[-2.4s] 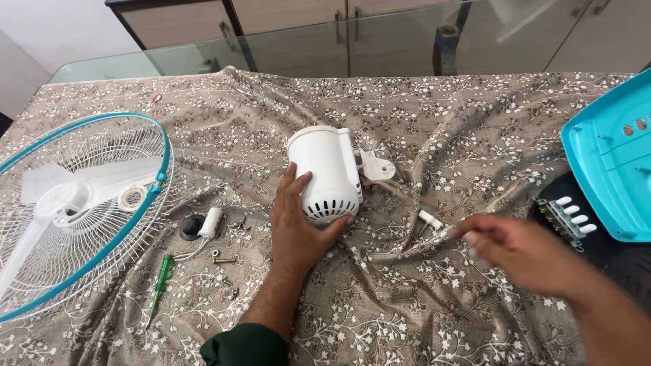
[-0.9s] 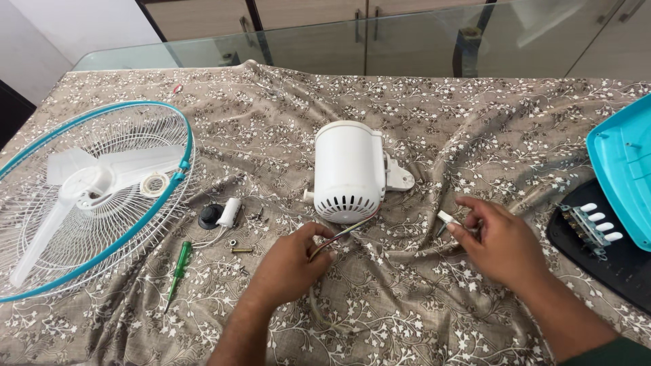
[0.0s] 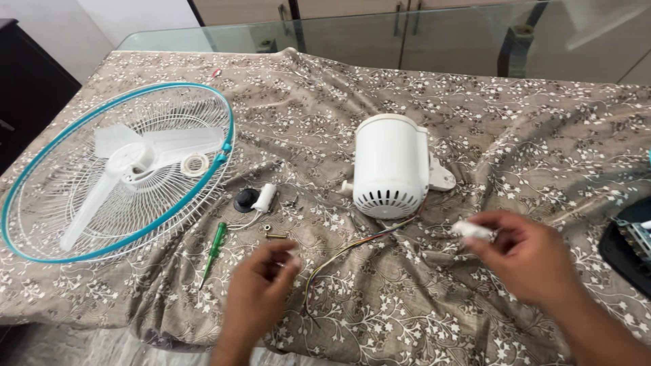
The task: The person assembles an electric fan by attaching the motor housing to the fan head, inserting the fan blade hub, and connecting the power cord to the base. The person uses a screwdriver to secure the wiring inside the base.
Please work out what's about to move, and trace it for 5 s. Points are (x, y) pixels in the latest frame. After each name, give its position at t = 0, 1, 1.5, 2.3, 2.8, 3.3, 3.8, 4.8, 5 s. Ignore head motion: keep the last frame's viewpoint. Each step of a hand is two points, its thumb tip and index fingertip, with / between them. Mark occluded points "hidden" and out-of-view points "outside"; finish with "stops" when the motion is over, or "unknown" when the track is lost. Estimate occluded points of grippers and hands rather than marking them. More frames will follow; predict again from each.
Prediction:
multicolored motor wire bundle: (336, 256) (336, 256) (345, 273) (489, 233) (467, 231) (466, 227) (472, 233) (476, 242) (486, 239)
small white plastic knob with bolt: (473, 232) (244, 254) stops
left hand: (300, 265)/(298, 248) (241, 255)/(230, 252) (329, 276)/(326, 259) (466, 259)/(464, 217) (466, 248)/(454, 245) (468, 238)/(456, 247) (474, 247)/(464, 251) (472, 264)/(458, 261) (491, 259)/(469, 234)
right hand: (472, 245)/(477, 232) (359, 293)/(351, 260) (377, 297)/(363, 265) (481, 238)/(466, 231) (469, 225)/(456, 229) (466, 210)/(457, 220) (486, 202)/(477, 208) (509, 203)/(498, 208) (518, 208)/(504, 211)

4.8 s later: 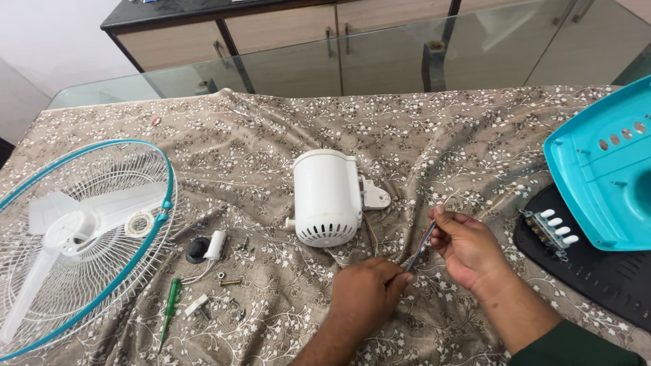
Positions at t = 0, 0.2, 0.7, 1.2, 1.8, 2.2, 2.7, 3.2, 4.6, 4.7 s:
multicolored motor wire bundle: (416, 254) (423, 250) (414, 239) (411, 236) (362, 229) (363, 233) (375, 231) (378, 245) (373, 232) (371, 226)
turquoise fan base with neck: (606, 171) (606, 171) (606, 171) (627, 160) (591, 156) (557, 183) (478, 159) (506, 165) (507, 160) (506, 159)
left hand: (412, 278)/(401, 276) (427, 271)/(407, 249) (428, 238)/(418, 236) (408, 242)/(415, 253) (388, 240)/(381, 235) (402, 241)/(375, 239) (406, 233)/(387, 240) (379, 244)/(389, 265) (372, 233)/(363, 235) (366, 228)/(357, 228)
right hand: (441, 211)/(434, 216) (448, 214)/(438, 218) (583, 226)/(597, 230) (641, 217)/outside (641, 202)/(590, 190) (605, 201)/(540, 210) (490, 220)/(453, 209) (482, 196)/(460, 191) (465, 211)/(458, 190) (464, 210)/(459, 189)

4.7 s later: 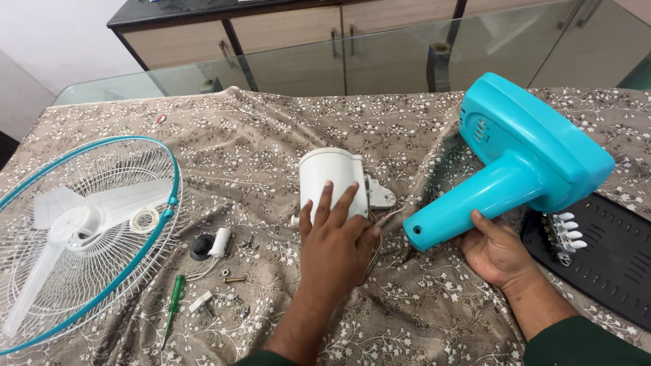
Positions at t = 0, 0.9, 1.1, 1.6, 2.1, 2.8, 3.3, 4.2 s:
multicolored motor wire bundle: (378, 226) (381, 226) (407, 235) (412, 231) (432, 243) (425, 230) (422, 239) (416, 243)
turquoise fan base with neck: (519, 161) (531, 157) (540, 153) (545, 152) (545, 153) (542, 155) (535, 155) (537, 158)
left hand: (374, 228)/(364, 228) (383, 228)/(375, 229) (406, 243)/(408, 245) (414, 240)/(416, 233) (428, 251)/(432, 242) (422, 234)/(423, 233) (441, 236)/(431, 234) (433, 236)/(428, 225)
right hand: (474, 212)/(468, 191) (493, 197)/(473, 187) (518, 186)/(485, 180) (524, 183)/(487, 176) (524, 183)/(487, 177) (519, 188)/(485, 182) (506, 192)/(476, 188) (501, 194)/(474, 188)

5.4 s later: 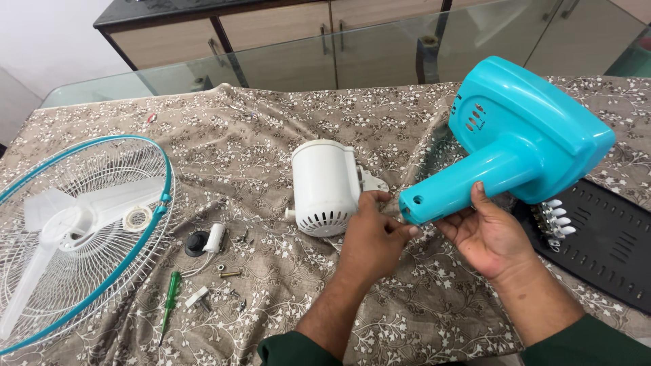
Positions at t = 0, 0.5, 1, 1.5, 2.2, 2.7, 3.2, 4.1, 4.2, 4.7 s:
multicolored motor wire bundle: (399, 218) (399, 215) (424, 202) (410, 184) (433, 186) (436, 216) (418, 177) (467, 152) (478, 153) (419, 159)
turquoise fan base with neck: (517, 146) (515, 137) (489, 107) (424, 93) (420, 99) (384, 106) (356, 103) (362, 106) (360, 107) (386, 111)
left hand: (415, 230)/(387, 200) (419, 213)/(414, 208) (420, 192)/(428, 196) (407, 194)/(413, 198) (436, 200)/(393, 181) (449, 200)/(451, 185) (378, 132)/(433, 147) (368, 112)/(435, 130) (365, 113)/(428, 129) (356, 121)/(424, 134)
right hand: (478, 184)/(454, 182) (488, 171)/(465, 172) (464, 140)/(444, 145) (428, 157)/(427, 144) (452, 166)/(433, 169) (456, 175)/(447, 161) (414, 202)/(439, 189) (456, 165)/(440, 156) (483, 162)/(454, 158) (432, 167)/(425, 153)

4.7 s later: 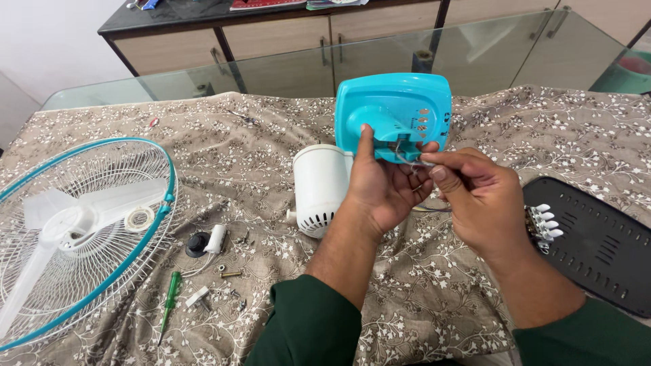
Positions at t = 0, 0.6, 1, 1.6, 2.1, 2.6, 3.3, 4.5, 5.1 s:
multicolored motor wire bundle: (421, 165) (424, 161) (446, 165) (450, 166) (465, 172) (447, 173) (448, 171) (467, 267) (462, 259)
turquoise fan base with neck: (390, 119) (397, 120) (400, 118) (402, 118) (403, 119) (404, 117) (402, 120) (425, 136) (413, 132)
left hand: (360, 127)/(425, 141) (382, 130)/(437, 147) (390, 130)/(446, 151) (390, 135)/(447, 153) (389, 135)/(451, 155) (396, 140)/(451, 161) (406, 146)/(450, 167) (462, 201)/(477, 212) (452, 196)/(464, 203)
right hand: (434, 172)/(427, 159) (430, 165)/(437, 159) (449, 167)/(455, 168) (450, 166)/(458, 165) (457, 162)/(466, 162) (437, 178)/(447, 172) (452, 178)/(459, 170) (482, 246)/(492, 236) (480, 233)/(474, 221)

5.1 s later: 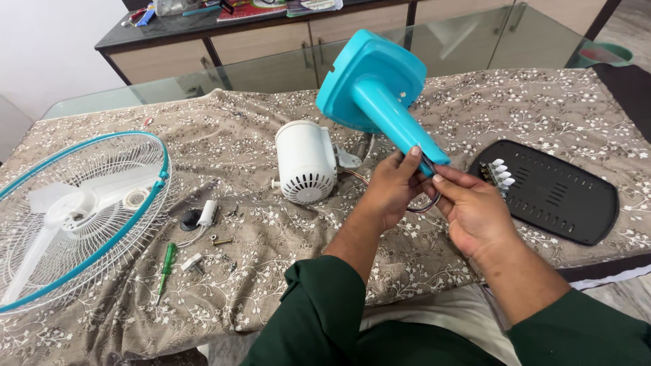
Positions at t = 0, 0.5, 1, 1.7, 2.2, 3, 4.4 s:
multicolored motor wire bundle: (427, 206) (423, 204) (406, 189) (426, 197) (415, 182) (406, 181) (406, 259)
turquoise fan base with neck: (377, 98) (367, 101) (369, 100) (372, 100) (371, 99) (368, 102) (367, 128)
left hand: (414, 150)/(426, 157) (400, 148)/(411, 147) (383, 146)/(395, 151) (396, 147)/(408, 141) (396, 147)/(399, 132) (399, 148)/(363, 133) (334, 233)/(324, 214)
right hand: (440, 181)/(436, 172) (428, 166)/(430, 166) (402, 188)/(398, 162) (422, 160)/(437, 159) (418, 166)/(435, 151) (422, 161)/(432, 149) (390, 245)/(385, 230)

